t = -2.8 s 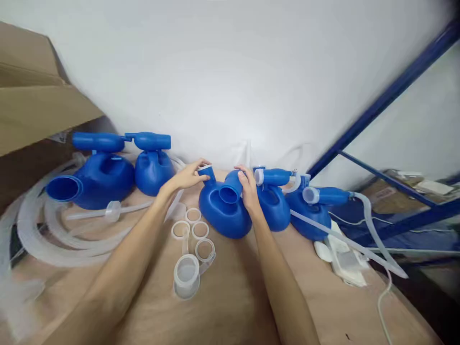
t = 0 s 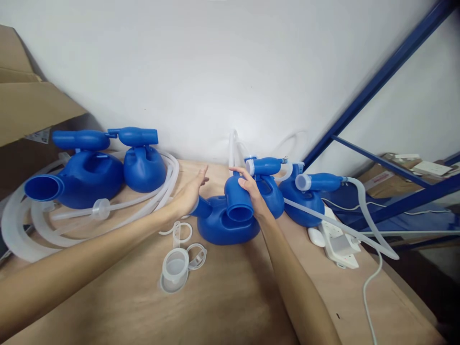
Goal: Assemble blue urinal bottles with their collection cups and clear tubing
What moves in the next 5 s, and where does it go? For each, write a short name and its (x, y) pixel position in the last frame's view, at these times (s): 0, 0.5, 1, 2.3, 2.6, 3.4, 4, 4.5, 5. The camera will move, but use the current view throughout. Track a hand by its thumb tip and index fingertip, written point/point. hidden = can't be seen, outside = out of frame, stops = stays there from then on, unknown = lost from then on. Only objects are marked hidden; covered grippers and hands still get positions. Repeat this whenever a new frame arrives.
blue urinal bottle: (226, 222) (225, 223) (225, 222) (224, 213) (223, 213) (220, 215) (218, 218) (215, 223) (215, 217)
blue collection cup with handle: hidden (239, 198) (240, 196) (235, 185) (233, 186) (229, 183) (226, 186) (224, 195) (227, 193)
white plastic ring: hidden (190, 206) hidden (195, 178) (193, 178) (186, 179) (181, 179) (175, 184) hidden
white plastic ring: (183, 212) (183, 212) (183, 212) hidden (176, 208) (208, 186) (208, 191) hidden hidden
left hand: (203, 165)/(206, 165) (212, 167)/(217, 181) (215, 178)/(218, 179) unknown

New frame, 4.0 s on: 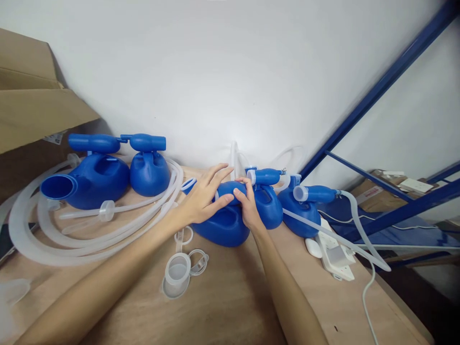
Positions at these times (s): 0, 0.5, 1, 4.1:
white plastic ring: (188, 184) (183, 188) hidden (197, 179)
clear tubing with connector cap: (73, 252) (73, 252) (73, 252) (91, 246)
left hand: (231, 195)/(234, 170) (224, 230)/(242, 225) (220, 241)/(244, 241) (185, 137)/(183, 127)
right hand: (234, 188)/(236, 181) (230, 189)/(232, 184) (231, 187)/(233, 185) (245, 187)/(245, 180)

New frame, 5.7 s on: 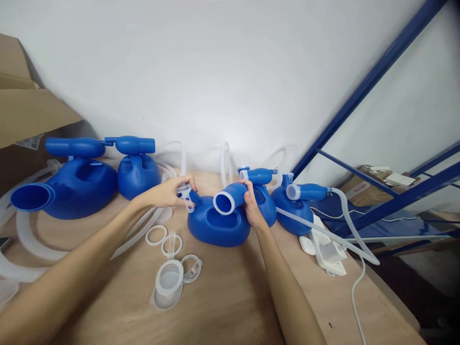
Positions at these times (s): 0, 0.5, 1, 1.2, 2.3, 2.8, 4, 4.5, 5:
white plastic ring: (224, 203) (225, 203) (225, 204) (224, 205) (224, 202) (215, 194) stops
clear tubing with connector cap: (61, 262) (60, 261) (89, 261) (96, 257) (69, 261) (61, 265) (58, 266) stops
left hand: (196, 204)/(194, 191) (194, 203)/(198, 191) (199, 208)/(200, 188) (200, 205)/(200, 186) (196, 190)/(197, 182) (199, 178)/(199, 177) (200, 186)/(203, 190) stops

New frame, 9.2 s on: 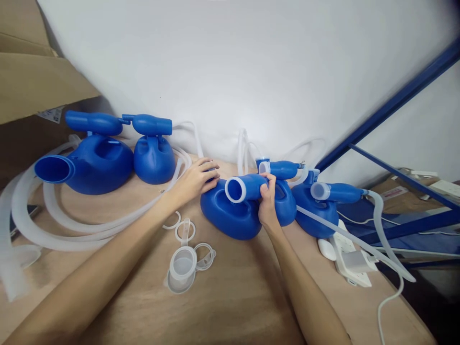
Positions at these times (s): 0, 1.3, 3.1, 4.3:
blue collection cup with handle: (247, 187) (265, 213) hidden hidden
white plastic ring: (235, 190) (276, 230) hidden hidden
left hand: (219, 179)/(218, 180) (217, 176)/(221, 175) (215, 173)/(217, 173) (212, 171)/(217, 174)
right hand: (260, 182)/(260, 177) (254, 177)/(240, 184) (159, 277)/(147, 283) (213, 192)/(214, 179)

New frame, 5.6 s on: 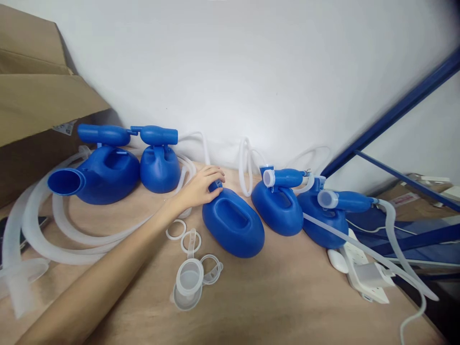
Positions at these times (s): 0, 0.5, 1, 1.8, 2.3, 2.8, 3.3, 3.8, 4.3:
blue collection cup with handle: hidden hidden hidden (253, 190) (242, 188) (238, 188) (207, 149) (226, 170) (231, 175)
white plastic ring: hidden hidden hidden (248, 176) (233, 177) (225, 182) (170, 131) (199, 155) (201, 159)
translucent cup lid with strap: (185, 212) (185, 212) (185, 212) (188, 207) (195, 173) (223, 176) (161, 128) (194, 153) (197, 159)
white plastic ring: (176, 229) (176, 229) (176, 229) (186, 223) (195, 238) stops
left hand: (220, 188)/(224, 185) (219, 188)/(225, 184) (185, 198)/(190, 197) (184, 219)/(191, 203) (203, 183)/(202, 161) (229, 194)/(242, 165) (215, 158)/(195, 117) (235, 172)/(223, 118) (241, 184)/(233, 107)

